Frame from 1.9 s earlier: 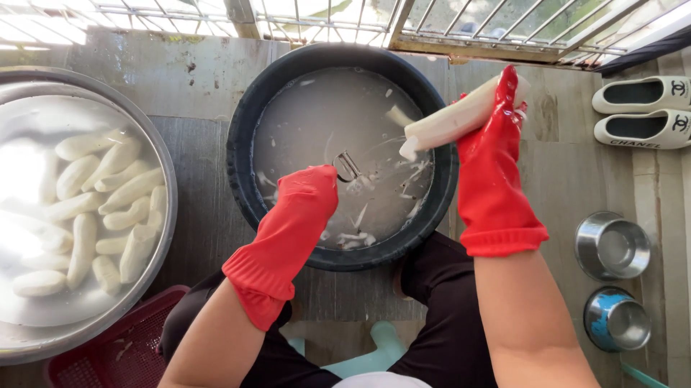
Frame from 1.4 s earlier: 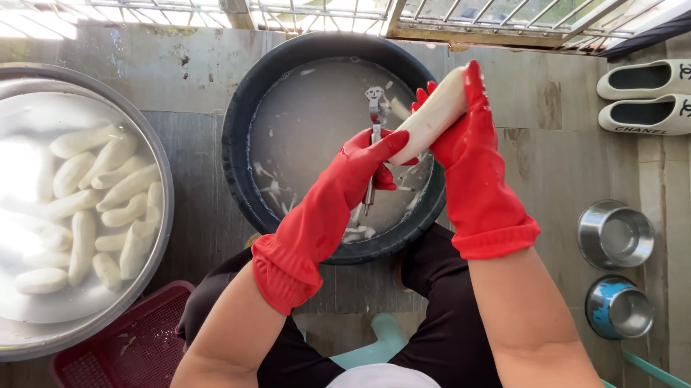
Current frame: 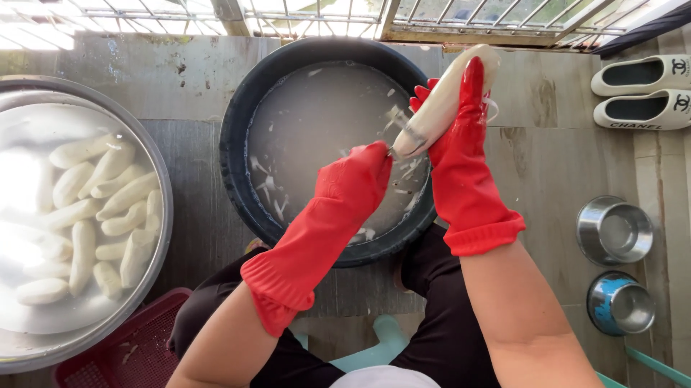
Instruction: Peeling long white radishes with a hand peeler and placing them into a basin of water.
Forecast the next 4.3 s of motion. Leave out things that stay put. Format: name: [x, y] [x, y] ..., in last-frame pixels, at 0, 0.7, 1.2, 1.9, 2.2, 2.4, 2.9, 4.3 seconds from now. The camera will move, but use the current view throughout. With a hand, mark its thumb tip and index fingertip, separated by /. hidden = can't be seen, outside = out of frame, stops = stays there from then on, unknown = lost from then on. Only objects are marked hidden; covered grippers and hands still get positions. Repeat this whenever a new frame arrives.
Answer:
long white radish: [444, 102] [448, 101] [407, 125] [394, 132] [395, 130] [415, 114] [397, 124] [436, 122]
metal hand peeler: [392, 152] [357, 165] [386, 115] [377, 110] [379, 115] [362, 167] [379, 122] [381, 156]
left hand: [376, 162]/[372, 171] [339, 180]/[345, 176] [384, 129]/[373, 149] [375, 121]/[374, 125] [376, 130]/[373, 134] [358, 171]/[350, 178] [381, 137]/[376, 140] [375, 165]/[358, 181]
right hand: [477, 79]/[435, 83] [490, 67]/[458, 76] [441, 79]/[397, 79] [428, 125]/[404, 106] [435, 125]/[411, 107] [451, 104]/[420, 92] [422, 91]/[395, 92] [489, 80]/[458, 64]

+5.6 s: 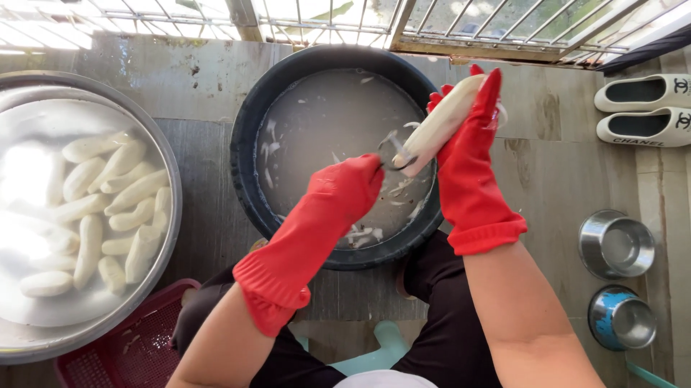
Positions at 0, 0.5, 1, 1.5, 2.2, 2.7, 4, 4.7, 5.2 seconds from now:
long white radish: [442, 123] [429, 120] [433, 124] [453, 129] [441, 132] [440, 125] [404, 180] [412, 191] [415, 189]
metal hand peeler: [384, 164] [386, 136] [407, 159] [352, 160] [376, 139] [381, 133] [367, 172] [358, 163] [388, 178]
left hand: [372, 166]/[362, 183] [399, 135]/[397, 142] [391, 171]/[390, 177] [334, 173]/[341, 176] [346, 154]/[359, 150] [368, 147]/[367, 148] [331, 173]/[348, 170] [335, 157]/[347, 155] [345, 170]/[364, 169]
right hand: [493, 81]/[467, 78] [455, 96]/[433, 94] [452, 100]/[421, 102] [473, 109]/[452, 114] [464, 89]/[437, 96] [463, 103]/[438, 107] [417, 170]/[389, 184] [416, 177]/[393, 201] [417, 182]/[392, 199]

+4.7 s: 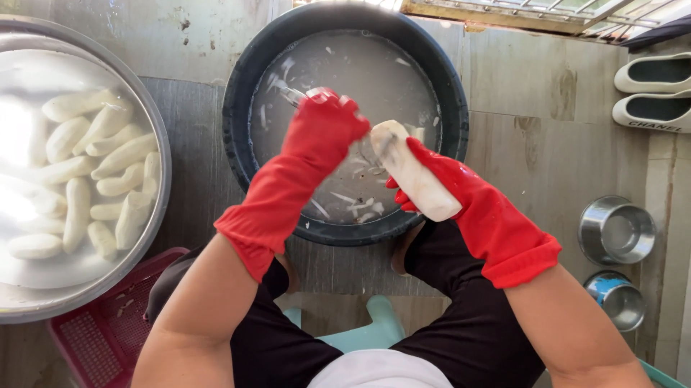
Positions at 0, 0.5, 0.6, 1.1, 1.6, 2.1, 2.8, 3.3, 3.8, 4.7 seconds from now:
long white radish: [413, 171] [417, 170] [422, 173] [427, 179] [415, 165] [408, 164] [408, 175] [424, 176] [412, 181] [404, 170]
metal hand peeler: [357, 138] [389, 156] [389, 158] [323, 111] [366, 133] [355, 116] [361, 147] [337, 122] [326, 123] [368, 163]
left hand: [334, 130]/[346, 129] [343, 145]/[363, 145] [344, 149]/[365, 146] [322, 125]/[318, 123] [356, 140]/[367, 140] [346, 121]/[341, 134] [342, 140]/[342, 148] [321, 128]/[322, 132] [317, 123]/[315, 129] [371, 155]/[330, 165]
right hand: [419, 156]/[393, 181] [420, 162]/[392, 179] [427, 158]/[397, 180] [441, 156]/[405, 185] [406, 188]/[398, 153] [393, 189]/[396, 158] [390, 205]/[389, 180] [402, 213]/[395, 183] [400, 220]/[388, 193] [404, 203]/[416, 150]

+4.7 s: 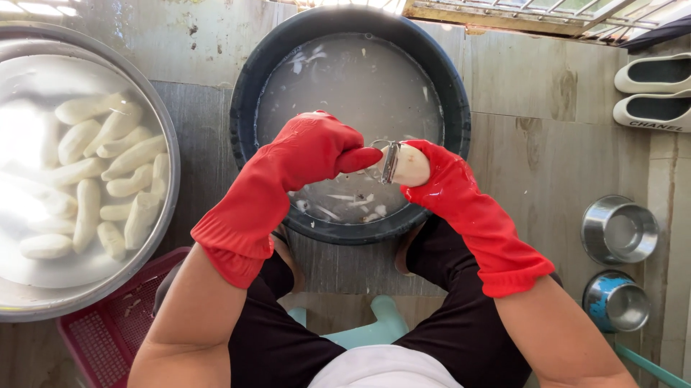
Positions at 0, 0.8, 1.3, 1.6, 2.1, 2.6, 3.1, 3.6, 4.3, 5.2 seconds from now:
long white radish: [408, 166] [406, 167] [405, 167] [407, 158] [413, 158] [406, 154] [388, 160] [433, 118] [478, 102] [455, 101]
metal hand peeler: [374, 158] [368, 155] [366, 152] [367, 145] [374, 148] [357, 110] [333, 127] [385, 118] [370, 166] [419, 130]
left hand: [376, 151]/[336, 161] [369, 149]/[331, 152] [369, 149]/[327, 146] [369, 142]/[332, 143] [379, 148]/[326, 146] [366, 121]/[343, 123] [362, 121]/[356, 125] [394, 125]/[388, 144] [371, 166]/[356, 179] [388, 147]/[386, 155]
right hand: [408, 198]/[419, 146] [401, 199]/[411, 149] [399, 195]/[411, 147] [395, 187]/[412, 139] [399, 192]/[419, 136] [390, 176]/[402, 138] [410, 132]/[382, 135] [472, 87]/[438, 70] [519, 69]/[499, 57] [473, 77]/[472, 59]

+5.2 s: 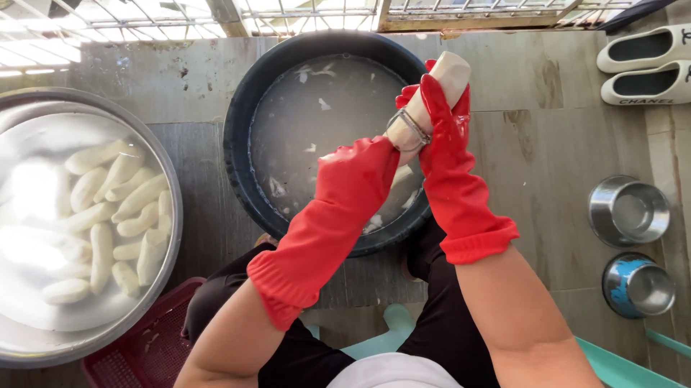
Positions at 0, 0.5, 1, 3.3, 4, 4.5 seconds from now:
long white radish: [425, 109] [444, 108] [438, 112] [446, 114] [452, 126] [459, 120]
metal hand peeler: [397, 140] [372, 136] [397, 148] [380, 120] [419, 145] [379, 168]
left hand: [371, 159]/[369, 167] [366, 161]/[362, 142] [361, 188]/[386, 138] [384, 142]/[379, 123] [415, 163]/[407, 186] [371, 175]/[361, 204]
right hand: [435, 85]/[436, 68] [465, 75]/[463, 69] [429, 153]/[436, 148] [472, 81]/[464, 83] [472, 99]/[447, 76] [490, 81]/[472, 63]

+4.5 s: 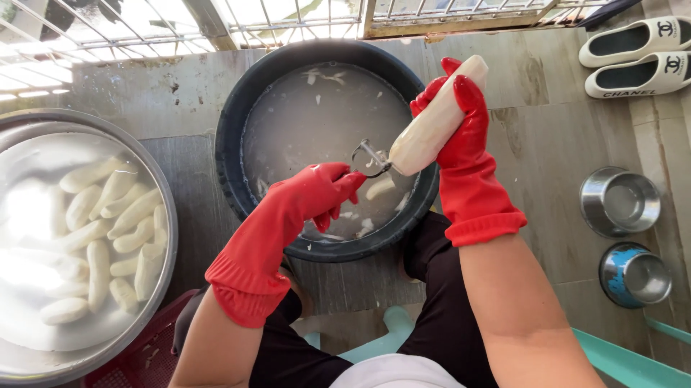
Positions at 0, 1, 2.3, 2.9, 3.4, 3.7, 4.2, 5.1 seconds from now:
long white radish: [437, 119] [451, 109] [436, 113] [435, 110] [448, 111] [465, 111] [453, 111] [463, 115]
metal hand peeler: [362, 169] [349, 175] [362, 168] [366, 159] [388, 157] [358, 154] [375, 161] [359, 159]
left hand: [354, 177]/[346, 205] [350, 177]/[332, 199] [355, 168]/[349, 192] [363, 164]/[350, 181] [375, 170]/[365, 186] [353, 160]/[341, 181] [363, 171]/[352, 189] [352, 169]/[341, 189]
right hand: [462, 80]/[447, 64] [479, 77]/[468, 56] [477, 76]/[449, 62] [477, 76]/[453, 61] [491, 76]/[464, 58] [514, 72]/[486, 55] [499, 76]/[469, 60] [497, 72]/[469, 72]

